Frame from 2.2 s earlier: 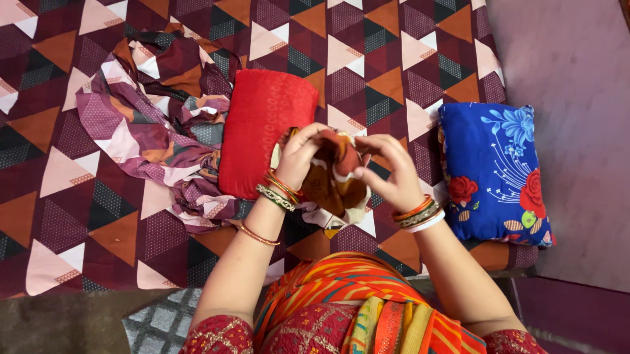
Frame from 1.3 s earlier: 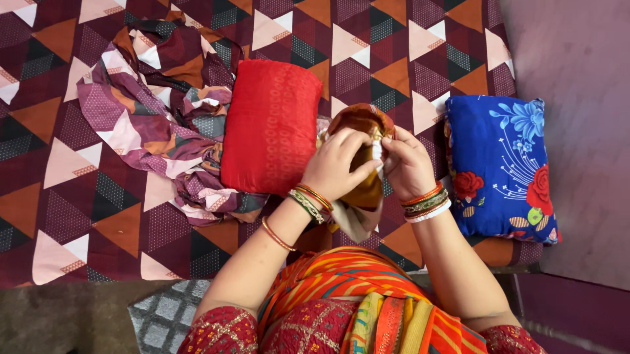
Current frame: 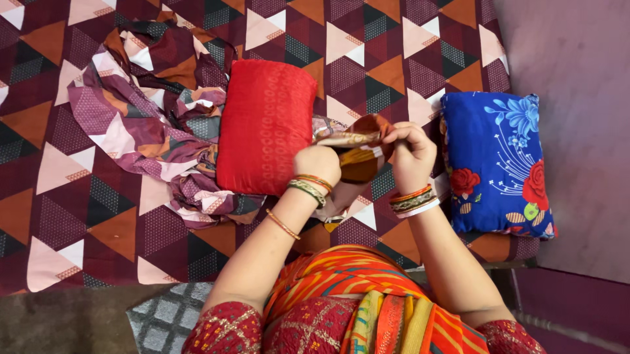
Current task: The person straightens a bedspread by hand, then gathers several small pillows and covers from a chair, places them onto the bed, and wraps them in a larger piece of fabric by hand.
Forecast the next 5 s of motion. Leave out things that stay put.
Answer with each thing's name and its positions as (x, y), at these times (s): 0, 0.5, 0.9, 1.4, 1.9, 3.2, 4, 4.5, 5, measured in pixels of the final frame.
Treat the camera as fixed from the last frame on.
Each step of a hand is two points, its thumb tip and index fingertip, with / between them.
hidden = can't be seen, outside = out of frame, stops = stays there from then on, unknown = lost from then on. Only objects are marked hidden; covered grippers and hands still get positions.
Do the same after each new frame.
brown, mustard and cream patterned pillowcase: (358, 160) (343, 152) (343, 159) (364, 148) (397, 159) (341, 134) (316, 137) (334, 127) (380, 156)
left hand: (335, 163)/(329, 164) (325, 136)/(323, 114) (339, 142)/(335, 119) (329, 149)/(333, 129) (380, 151)/(372, 142) (299, 76)/(285, 72) (237, 43)/(209, 47) (264, 59)/(259, 68) (364, 143)/(358, 129)
right hand: (398, 140)/(389, 141) (405, 143)/(396, 140) (355, 155)/(366, 140) (446, 108)/(445, 105) (451, 68)/(455, 65) (397, 143)/(401, 135) (421, 179)/(415, 175) (415, 124)/(437, 94) (408, 85)/(411, 74)

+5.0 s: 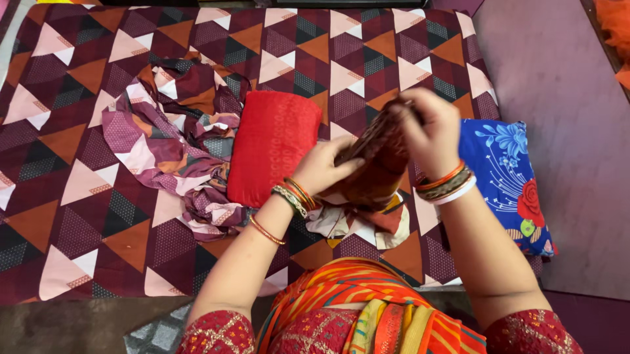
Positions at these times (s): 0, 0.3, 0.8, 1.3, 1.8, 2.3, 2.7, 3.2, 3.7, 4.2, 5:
brown, mustard and cream patterned pillowcase: (376, 172) (375, 158) (349, 167) (352, 175) (359, 180) (344, 174) (365, 165) (389, 165) (353, 130) (370, 101) (374, 198)
left hand: (361, 161)/(355, 148) (336, 148)/(332, 147) (336, 121)/(341, 131) (330, 129)/(317, 130) (332, 152)/(344, 145) (328, 141)/(339, 136) (351, 167)/(350, 171) (377, 170)/(373, 155) (264, 60)/(261, 51) (233, 57)/(243, 17) (313, 136)/(308, 142)
right hand: (399, 107)/(400, 98) (436, 92)/(437, 90) (344, 165)/(365, 147) (373, 150)/(363, 149) (387, 139)/(374, 132) (368, 149)/(379, 141) (416, 124)/(408, 124) (440, 110)/(434, 112) (438, 132)/(453, 109) (519, 66)/(524, 55) (452, 151)/(456, 148)

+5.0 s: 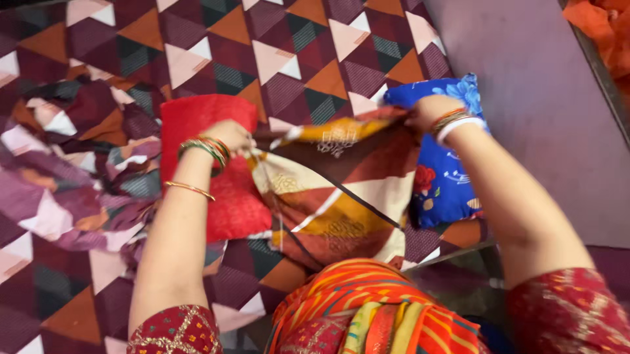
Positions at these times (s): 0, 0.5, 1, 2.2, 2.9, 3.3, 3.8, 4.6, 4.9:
brown, mustard and cream patterned pillowcase: (337, 187) (316, 128) (312, 130) (328, 125) (328, 123) (340, 79) outside (386, 58) (388, 62)
blue floral pillow: (443, 157) (443, 157) (443, 157) (443, 157) (443, 157) (443, 157) (443, 157) (428, 154) (430, 162)
left hand: (255, 136)/(251, 143) (298, 142)/(292, 123) (296, 202)/(290, 178) (303, 190)/(302, 189) (289, 168)/(284, 171) (304, 104)/(288, 90) (369, 33)/(355, 34) (361, 120)/(369, 126) (377, 113)/(389, 115)
right hand: (408, 118)/(412, 113) (385, 122)/(412, 82) (372, 185)/(369, 177) (337, 204)/(323, 190) (411, 142)/(412, 139) (418, 93)/(402, 87) (473, 14)/outside (449, 101)/(443, 110) (420, 111)/(421, 123)

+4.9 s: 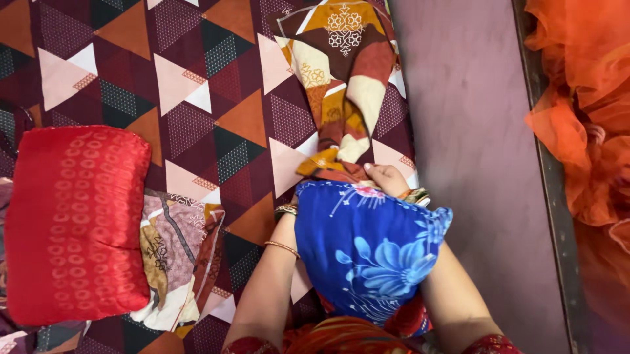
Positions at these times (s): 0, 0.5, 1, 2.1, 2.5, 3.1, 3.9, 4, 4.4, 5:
brown, mustard and cream patterned pillowcase: (340, 93) (346, 94) (349, 115) (346, 98) (346, 98) (336, 106) (336, 127) (333, 124) (341, 133) (325, 144)
blue floral pillow: (369, 254) (367, 242) (366, 261) (376, 245) (381, 242) (395, 271) (363, 281) (358, 281) (356, 274) (317, 313)
left hand: (317, 166)/(333, 166) (292, 183)/(291, 175) (289, 200)/(288, 196) (301, 206)/(297, 198) (296, 201)/(294, 195) (316, 210)/(322, 196) (290, 244)/(295, 236) (289, 244)/(294, 238) (324, 229)/(320, 217) (359, 231)/(352, 230)
right hand: (372, 168)/(371, 181) (431, 182)/(433, 172) (426, 209)/(425, 192) (310, 222)/(310, 197) (307, 210)/(301, 190) (338, 226)/(336, 198) (332, 242)/(332, 230) (371, 228)/(378, 215) (368, 232)/(377, 213) (318, 256)/(328, 233)

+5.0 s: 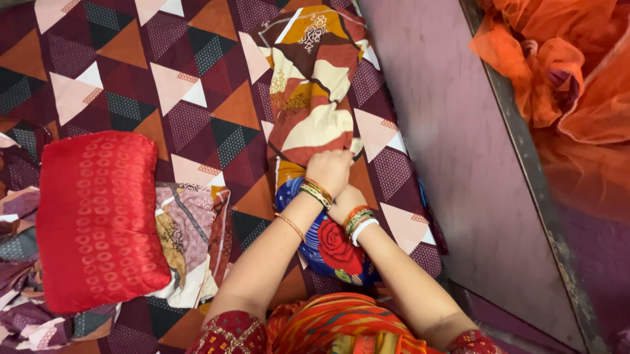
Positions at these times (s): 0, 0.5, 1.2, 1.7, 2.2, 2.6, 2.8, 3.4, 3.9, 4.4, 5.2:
brown, mustard and cream patterned pillowcase: (313, 93) (328, 114) (338, 113) (336, 118) (339, 107) (340, 125) (340, 129) (297, 134) (289, 131) (295, 139) (293, 132)
blue floral pillow: (325, 228) (334, 215) (379, 205) (385, 199) (365, 211) (329, 211) (326, 214) (309, 210) (316, 215) (307, 227) (371, 187)
left hand: (350, 162)/(345, 164) (352, 212)/(353, 210) (312, 196)/(311, 191) (314, 207)/(316, 202) (330, 171)/(329, 163) (371, 218)/(372, 216) (365, 230)/(356, 219) (274, 233)/(264, 227) (314, 170)/(317, 156) (345, 207)/(346, 208) (327, 223)/(322, 207)
right hand: (322, 200)/(328, 182) (355, 178)/(366, 175) (321, 209)/(323, 190) (348, 173)/(342, 165) (346, 172)/(357, 155) (350, 155)/(360, 145) (340, 167)/(346, 158) (337, 205)/(353, 186) (324, 212)/(326, 179) (330, 206)/(330, 189) (317, 210)/(318, 196)

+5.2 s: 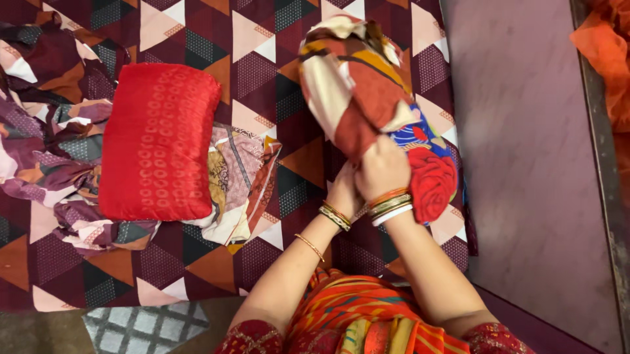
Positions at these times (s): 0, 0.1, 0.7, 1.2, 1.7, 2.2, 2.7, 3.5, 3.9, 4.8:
brown, mustard and cream patterned pillowcase: (354, 88) (344, 91) (335, 99) (334, 106) (340, 102) (328, 96) (350, 100) (340, 115) (334, 113) (313, 127)
blue floral pillow: (418, 157) (399, 152) (384, 158) (396, 158) (392, 165) (376, 159) (395, 141) (353, 173) (351, 175) (290, 203)
left hand: (364, 185)/(362, 170) (345, 197)/(344, 179) (340, 163)/(337, 155) (337, 195)/(342, 188) (368, 165)/(360, 143) (386, 112)/(384, 113) (398, 164)/(397, 150) (357, 214)/(351, 214) (379, 205)/(394, 174) (333, 179)/(326, 168)
right hand: (362, 167)/(367, 154) (342, 182)/(341, 163) (352, 213)/(342, 167) (356, 181)/(361, 171) (422, 150)/(416, 165) (387, 161)/(387, 155) (396, 139)/(400, 128) (379, 172)/(380, 163) (399, 154)/(402, 150) (349, 210)/(349, 203)

